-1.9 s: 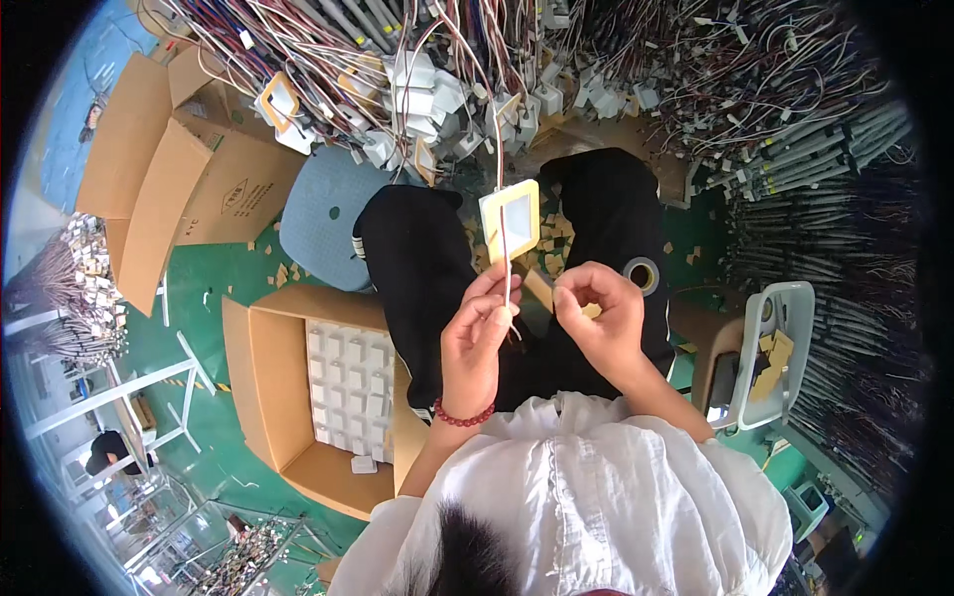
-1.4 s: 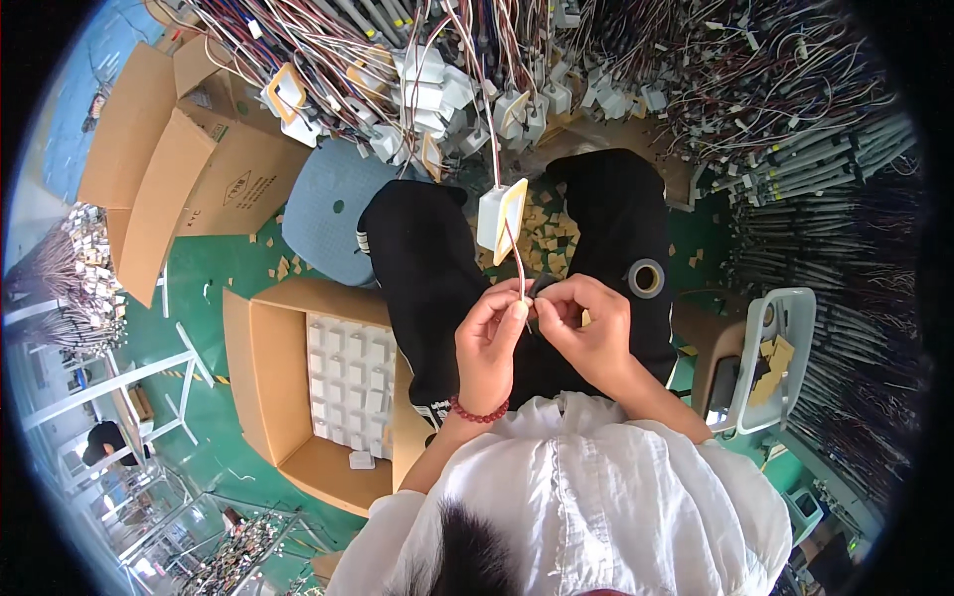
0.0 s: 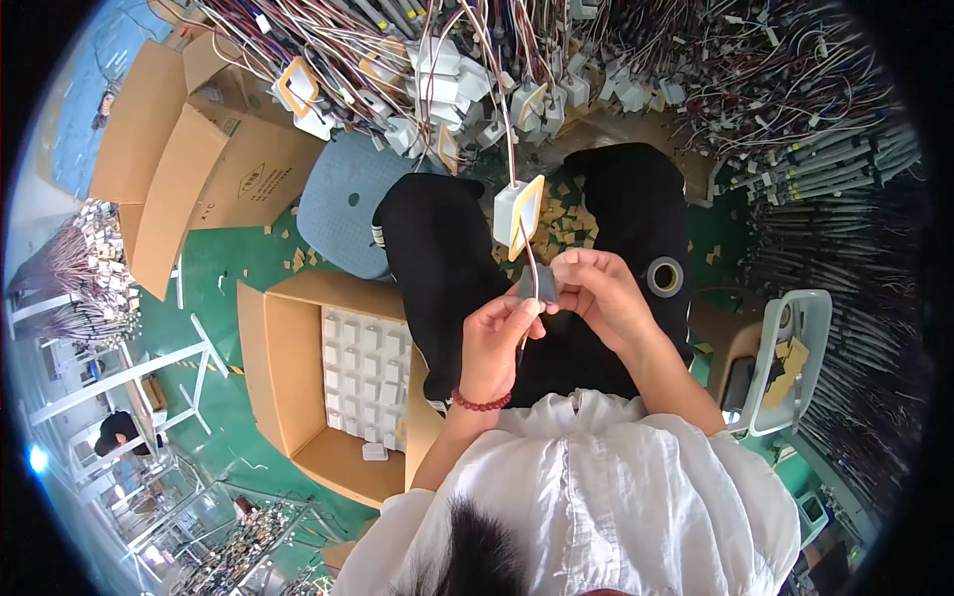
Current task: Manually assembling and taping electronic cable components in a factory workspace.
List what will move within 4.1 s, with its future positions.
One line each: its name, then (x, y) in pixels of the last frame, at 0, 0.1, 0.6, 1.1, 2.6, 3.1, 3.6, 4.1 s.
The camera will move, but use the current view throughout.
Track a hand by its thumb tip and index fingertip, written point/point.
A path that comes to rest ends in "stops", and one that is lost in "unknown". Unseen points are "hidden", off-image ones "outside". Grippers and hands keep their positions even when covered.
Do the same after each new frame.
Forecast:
white plastic housing with yellow rim: (517, 216) (516, 215) (516, 228) (535, 239) (533, 376) (543, 375) (536, 380) (549, 359)
red and white wire cable: (510, 146) (505, 146) (508, 151) (522, 159) (545, 208) (581, 192) (551, 188) (627, 139)
dark grey foam pad: (538, 285) (532, 284) (544, 296) (556, 312) hidden (541, 343) hidden hidden
left hand: (531, 306)/(541, 308) (528, 308)/(538, 310) (550, 318)/(560, 314) (498, 298)/(488, 275) (543, 372)/(503, 272) (551, 376)/(501, 282) (542, 380)/(515, 275) (549, 348)/(524, 262)
right hand: (563, 267)/(552, 274) (569, 267)/(555, 274) (557, 290)/(536, 289) (554, 302)/(546, 307) (541, 353)/(523, 340) (541, 332)/(534, 330) (547, 362)/(531, 343) (550, 323)/(548, 305)

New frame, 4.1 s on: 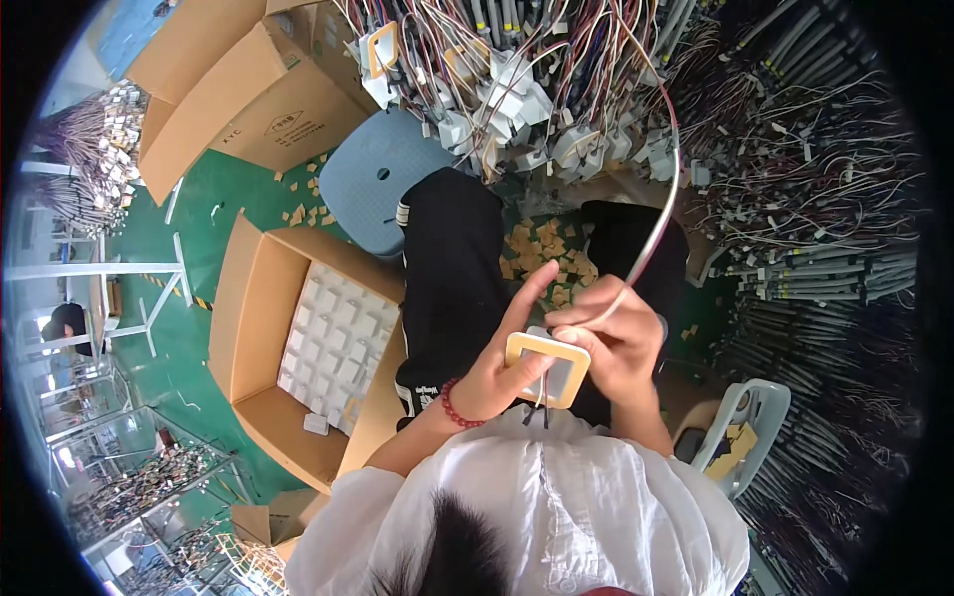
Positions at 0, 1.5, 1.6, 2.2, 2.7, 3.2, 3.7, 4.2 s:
white plastic housing with yellow rim: (546, 367) (543, 295) (542, 296) (546, 305) (550, 296) (559, 317) (549, 340) (546, 364)
red and white wire cable: (669, 201) (549, 194) (548, 195) (572, 208) (550, 201) (553, 210) (570, 230) (606, 245)
dark grey foam pad: hidden (525, 256) (526, 257) (546, 284) (541, 275) (546, 296) (551, 321) (557, 351)
grey tape roll: (653, 331) (653, 331) (653, 331) (653, 331) (653, 331) (642, 331) (590, 369) (589, 345)
left hand: (550, 356)/(544, 277) (501, 268)/(535, 246) (501, 268)/(536, 247) (524, 259)/(567, 264) (522, 257)/(556, 246) (551, 323)/(568, 308) (574, 348)/(569, 340) (554, 387)/(544, 237)
right hand: (558, 334)/(560, 318) (551, 338)/(541, 344) (549, 339)/(536, 349) (536, 363)/(532, 354) (551, 384)/(550, 342) (627, 357)/(642, 311) (579, 408)/(587, 341) (592, 390)/(574, 319)

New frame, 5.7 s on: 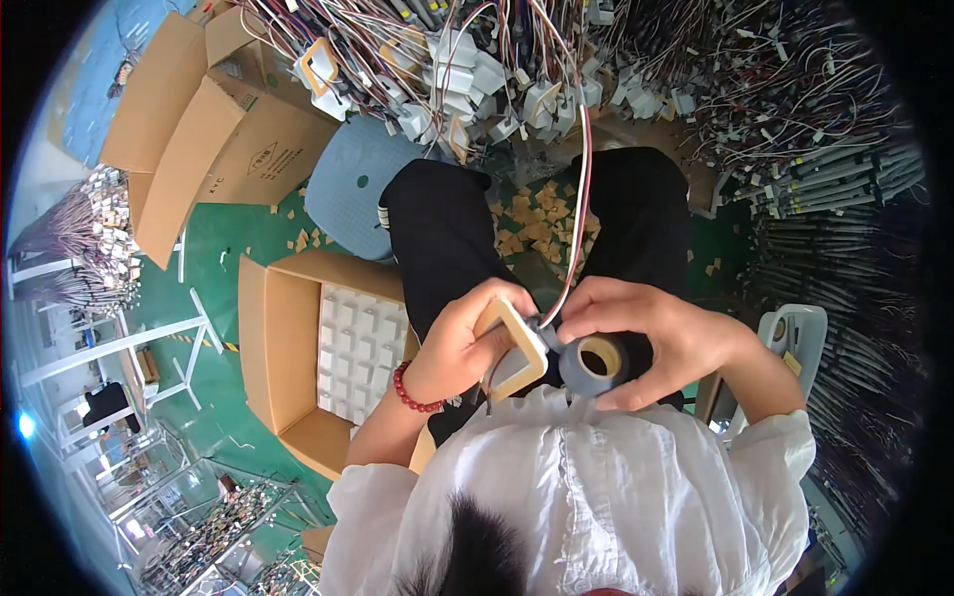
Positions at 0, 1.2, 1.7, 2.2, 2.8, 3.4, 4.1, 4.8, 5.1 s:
white plastic housing with yellow rim: (511, 349) (518, 352) (503, 346) (512, 335) (516, 336) (492, 353) (520, 326) (507, 364) (493, 363)
red and white wire cable: (583, 201) (590, 200) (574, 205) (575, 208) (582, 207) (567, 206) (569, 198) (575, 215) (554, 220)
grey tape roll: (593, 364) (567, 310) (588, 367) (576, 357) (537, 289) (573, 370) (556, 298) (553, 331) (567, 358)
left hand: (521, 334)/(524, 308) (513, 333)/(495, 330) (507, 326)/(496, 323) (492, 315)/(480, 331) (499, 323)/(485, 328) (501, 331)/(487, 330) (503, 319)/(488, 330) (505, 342)/(480, 342) (500, 342)/(474, 340)
right hand: (609, 406)/(563, 345) (572, 359)/(544, 271) (599, 411)/(559, 348) (588, 388)/(551, 340) (592, 309)/(578, 322) (593, 404)/(550, 347) (574, 247)/(544, 315) (557, 373)/(524, 296) (565, 359)/(548, 350)

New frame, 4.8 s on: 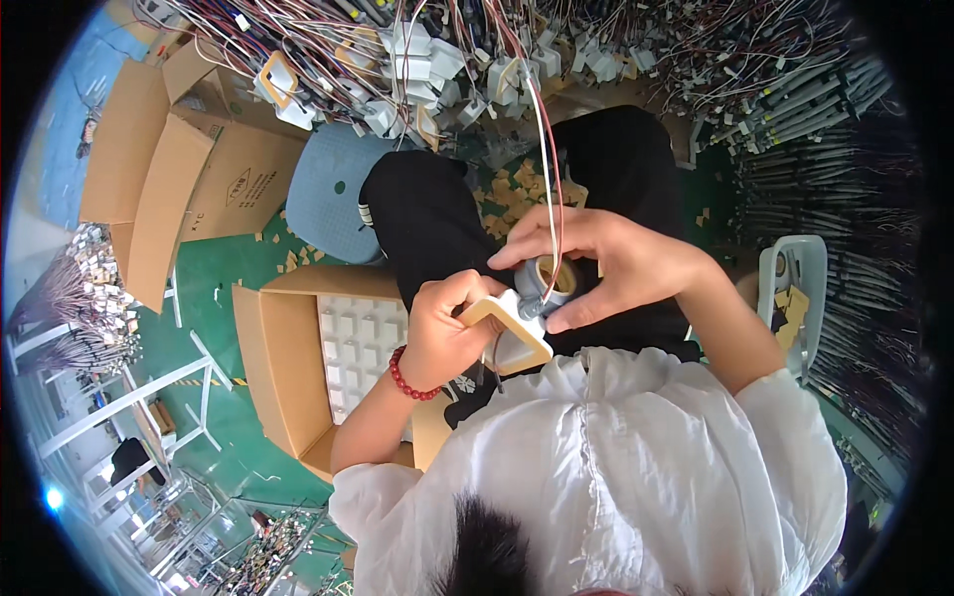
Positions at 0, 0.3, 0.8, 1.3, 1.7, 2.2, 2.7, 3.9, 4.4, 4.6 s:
white plastic housing with yellow rim: (508, 331) (494, 334) (503, 349) (504, 335) (516, 310) (538, 187) (463, 81) hidden hidden hidden
red and white wire cable: (550, 171) (531, 182) (527, 174) (526, 175) (545, 140) (508, 83) hidden hidden hidden hidden
grey tape roll: (547, 282) (567, 307) (537, 288) (565, 282) (557, 261) (652, 235) (647, 239) hidden (651, 236) (651, 236)
red and white wire cable: hidden hidden hidden hidden hidden hidden (393, 86) (358, 163) (422, 198) (426, 182)
left hand: (504, 311)/(478, 315) (498, 313)/(473, 315) (509, 329)/(504, 306) (508, 320)/(512, 297) (493, 297)/(510, 279) (553, 210)/(502, 133) (396, 138)/(380, 130) (343, 219)/(360, 223) (415, 306)/(428, 304) (423, 289)/(437, 286)
right hand: (561, 328)/(512, 255) (565, 310)/(548, 308) (556, 337)/(491, 277) (568, 250)/(534, 243) (542, 275)/(538, 280) (653, 238)/(649, 227) (642, 256)/(635, 228) (399, 64)/(387, 84) (408, 239)/(403, 240) (415, 252)/(426, 267)

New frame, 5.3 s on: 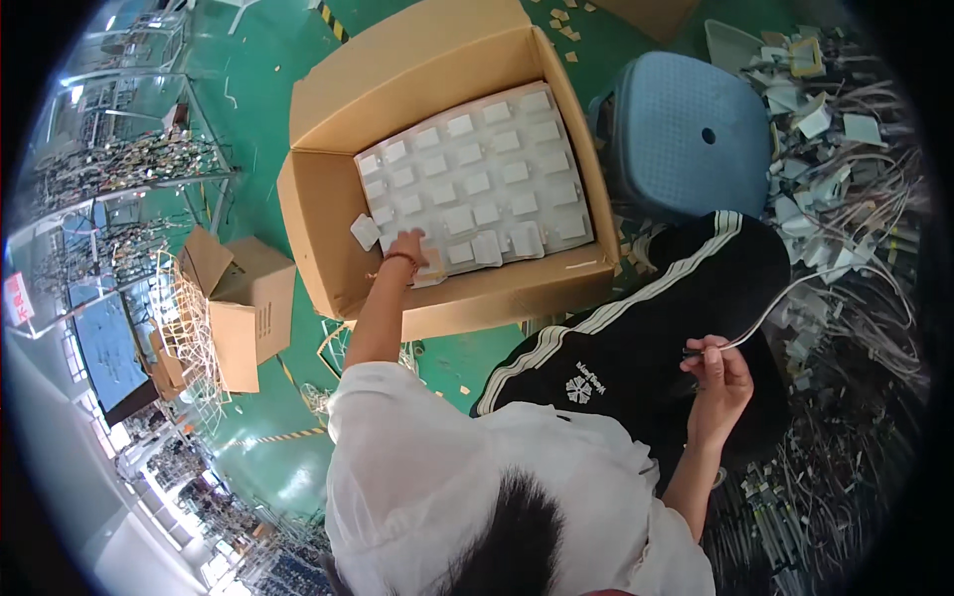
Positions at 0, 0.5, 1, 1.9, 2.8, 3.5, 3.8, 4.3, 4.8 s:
red and white wire cable: (775, 302) (799, 335) (809, 433) (802, 477) (804, 487) (797, 424) (796, 423) (789, 411) (811, 422)
white plastic housing with yellow rim: (426, 265) (604, 295) (715, 449) (741, 465) (734, 467) (737, 446) (732, 445) (722, 433) (783, 461)
left hand: (422, 257)/(419, 239) (591, 294)/(607, 237) (683, 436)/(709, 412) (710, 432)/(723, 397) (708, 434)/(726, 392) (696, 420)/(703, 415) (692, 405)/(705, 396) (685, 388)/(693, 389) (694, 396)/(695, 388)
right hand: (714, 348)/(708, 340) (718, 378)/(722, 368) (717, 461)/(727, 458) (725, 473)/(737, 471) (720, 465)/(734, 473) (715, 427)/(716, 418) (712, 422)/(712, 413) (694, 418)/(707, 398) (750, 435)/(778, 400)

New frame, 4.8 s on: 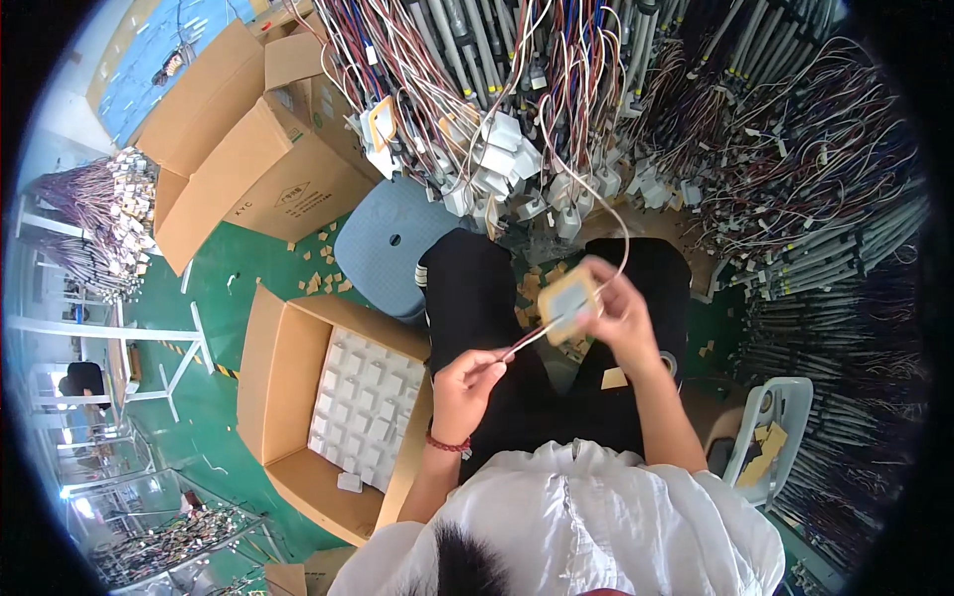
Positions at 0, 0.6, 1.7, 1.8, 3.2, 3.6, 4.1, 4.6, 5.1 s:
red and white wire cable: (622, 231) (574, 247) (587, 248) (586, 246) (587, 230) (596, 233) (574, 225) (576, 310) (595, 298)
white plastic housing with yellow rim: (571, 305) (584, 284) (601, 299) (599, 296) (603, 285) (610, 280) (601, 282) (575, 274) (610, 273)
left hand: (503, 368)/(504, 362) (534, 381)/(540, 381) (526, 389)/(550, 348) (524, 392)/(548, 350) (535, 354)/(529, 357) (552, 342)/(551, 349) (583, 337)/(590, 343) (567, 325)/(574, 332) (570, 328)/(583, 328)
right hand: (576, 323)/(585, 270) (552, 359)/(547, 360) (553, 368)/(555, 358) (569, 358)/(571, 344) (556, 372)/(568, 362) (727, 358)/(736, 341) (657, 256)/(645, 242) (685, 292)/(680, 268) (626, 315)/(626, 304)

